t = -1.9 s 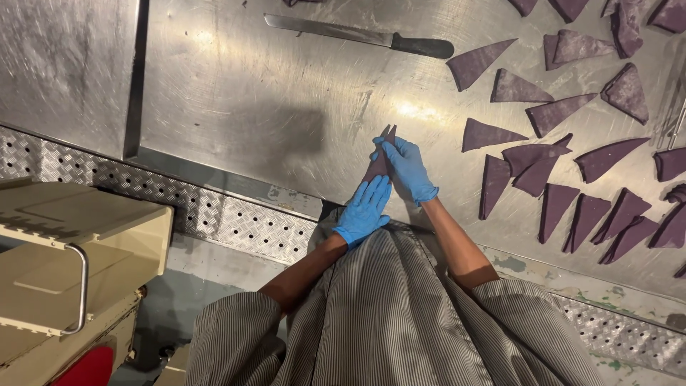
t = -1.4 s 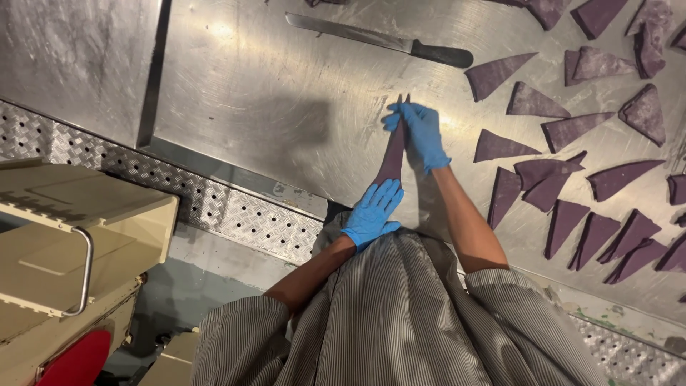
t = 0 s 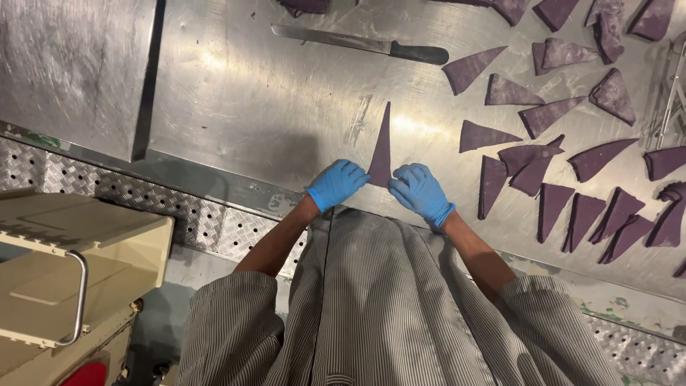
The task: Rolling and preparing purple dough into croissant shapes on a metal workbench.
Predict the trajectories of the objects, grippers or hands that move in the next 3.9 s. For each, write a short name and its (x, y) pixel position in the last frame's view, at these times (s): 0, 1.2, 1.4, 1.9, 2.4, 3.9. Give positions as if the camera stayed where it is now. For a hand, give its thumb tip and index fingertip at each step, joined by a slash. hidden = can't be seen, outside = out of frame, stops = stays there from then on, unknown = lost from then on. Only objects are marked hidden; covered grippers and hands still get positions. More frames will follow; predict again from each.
left hand: (357, 184)/(367, 176) (372, 189)/(369, 178) (375, 190)/(367, 178) (376, 182)/(372, 167) (372, 182)/(377, 176) (380, 174)/(380, 160)
right hand: (391, 190)/(392, 182) (386, 191)/(390, 179) (384, 190)/(391, 177) (382, 183)/(392, 171) (385, 181)/(385, 172) (382, 174)/(384, 162)

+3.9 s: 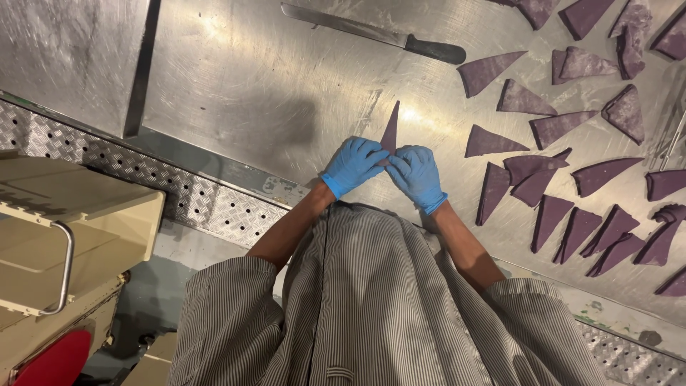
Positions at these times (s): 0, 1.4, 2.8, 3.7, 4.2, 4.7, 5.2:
purple dough piece: (390, 139) (401, 144) (439, 161) (443, 164) (447, 162) (466, 188) (522, 221)
left hand: (384, 168)/(385, 154) (389, 140)/(395, 135) (419, 164)/(428, 146) (425, 169)/(432, 147) (426, 165)/(435, 144) (441, 175)/(443, 149) (493, 169)/(486, 158)
right hand: (387, 168)/(390, 157) (402, 151)/(409, 118) (441, 167)/(454, 121) (447, 165)/(461, 124) (448, 164)/(462, 125) (455, 193)/(448, 174) (506, 221)/(507, 224)

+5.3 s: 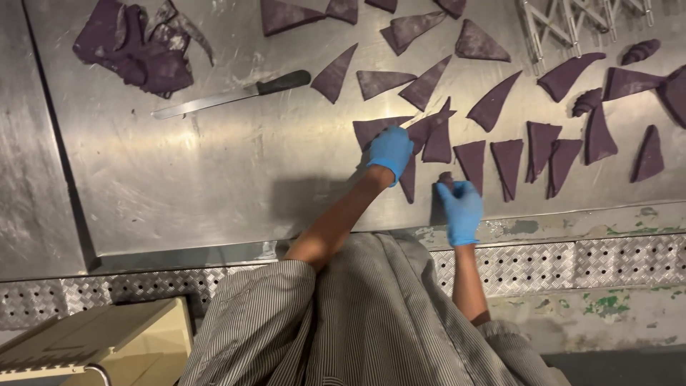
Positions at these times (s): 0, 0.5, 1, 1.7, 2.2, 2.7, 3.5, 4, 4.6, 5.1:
purple dough piece: (446, 181) (445, 179) (445, 175) (428, 190) stops
purple dough piece: (420, 130) (424, 127) (409, 142) (300, 193) (306, 195) (299, 189) (294, 175) (286, 159) (295, 168) (287, 174)
left hand: (409, 142)/(400, 139) (412, 136)/(409, 123) (412, 141)/(407, 114) (289, 204)/(273, 186) (303, 206)/(302, 196) (306, 201)/(292, 195) (338, 219)/(319, 190) (342, 219)/(322, 189) (318, 222)/(300, 199) (296, 206)/(289, 194)
right hand: (439, 183)/(449, 187) (434, 184)/(448, 184) (440, 178)/(463, 172) (316, 181)/(308, 178) (314, 178)/(309, 178) (298, 170)/(293, 172) (286, 153)/(283, 157) (262, 96)/(260, 106) (295, 176)/(293, 161) (315, 203)/(309, 192)

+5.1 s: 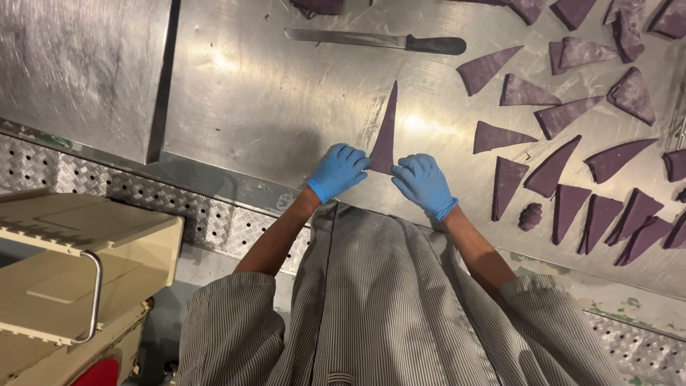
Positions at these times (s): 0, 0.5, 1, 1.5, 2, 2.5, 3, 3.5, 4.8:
purple dough piece: (385, 139) (386, 142) (387, 142) (389, 140) (391, 137) (389, 138) (389, 135) (391, 130) (388, 122)
left hand: (365, 174)/(366, 160) (361, 168)/(365, 162) (371, 164)/(370, 150) (379, 174)/(372, 164) (381, 169)/(380, 159) (375, 168)/(378, 164) (381, 169)/(380, 158) (382, 159)/(382, 151) (381, 150)/(401, 133)
right hand: (394, 179)/(396, 167) (394, 175)/(396, 166) (397, 171)/(399, 162) (385, 177)/(393, 165) (385, 176)/(390, 166) (387, 172)/(389, 162) (387, 167)/(389, 158) (387, 164)/(392, 151) (386, 154)/(394, 139)

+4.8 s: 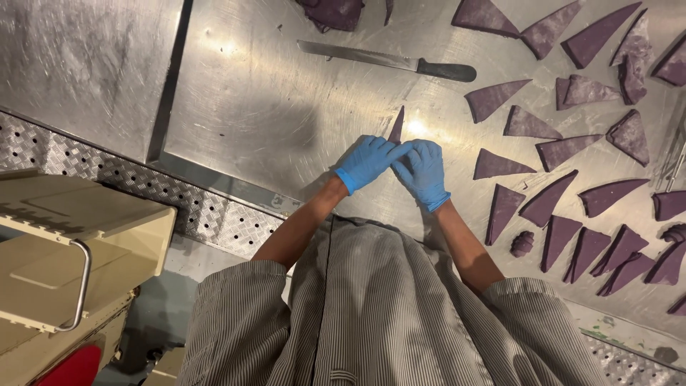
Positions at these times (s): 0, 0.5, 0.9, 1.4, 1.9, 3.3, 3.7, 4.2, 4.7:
purple dough piece: (397, 133) (397, 152) (411, 165) (427, 178) (432, 184) (440, 185) (450, 187) (505, 205) (622, 217)
left hand: (386, 159)/(408, 144) (389, 151)/(397, 142) (404, 172)/(413, 157) (414, 185)/(425, 169) (419, 187)/(432, 173) (430, 190)/(441, 171) (436, 194)/(450, 175) (493, 195)/(495, 167) (451, 158)/(463, 134)
right hand: (392, 164)/(401, 150) (404, 157)/(415, 119) (417, 173)/(419, 133) (431, 188)/(436, 146) (442, 190)/(450, 149) (450, 191)/(459, 152) (458, 194)/(468, 158) (509, 222)/(488, 191) (615, 213)/(605, 218)

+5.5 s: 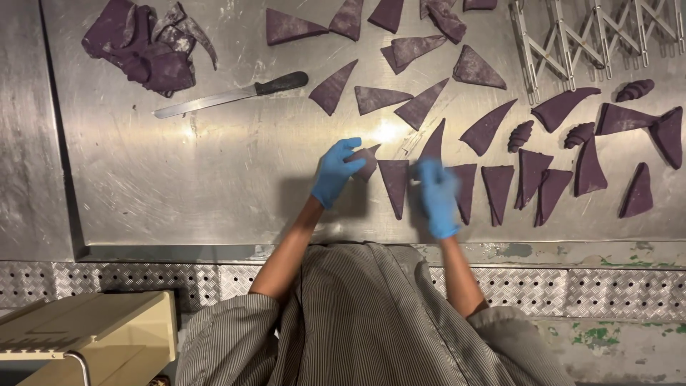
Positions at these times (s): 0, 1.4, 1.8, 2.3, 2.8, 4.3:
purple dough piece: (363, 162) (304, 193) (303, 176) (304, 163) (302, 184) (296, 188)
left hand: (361, 161)/(361, 147) (336, 237)/(324, 208) (340, 238)/(327, 207) (345, 237)/(330, 205) (313, 233)/(305, 210) (305, 220)/(297, 211)
right hand: (425, 164)/(416, 168) (302, 180)/(298, 181) (290, 137)/(287, 142) (286, 81)/(284, 89) (292, 144)/(293, 138) (307, 221)/(309, 209)

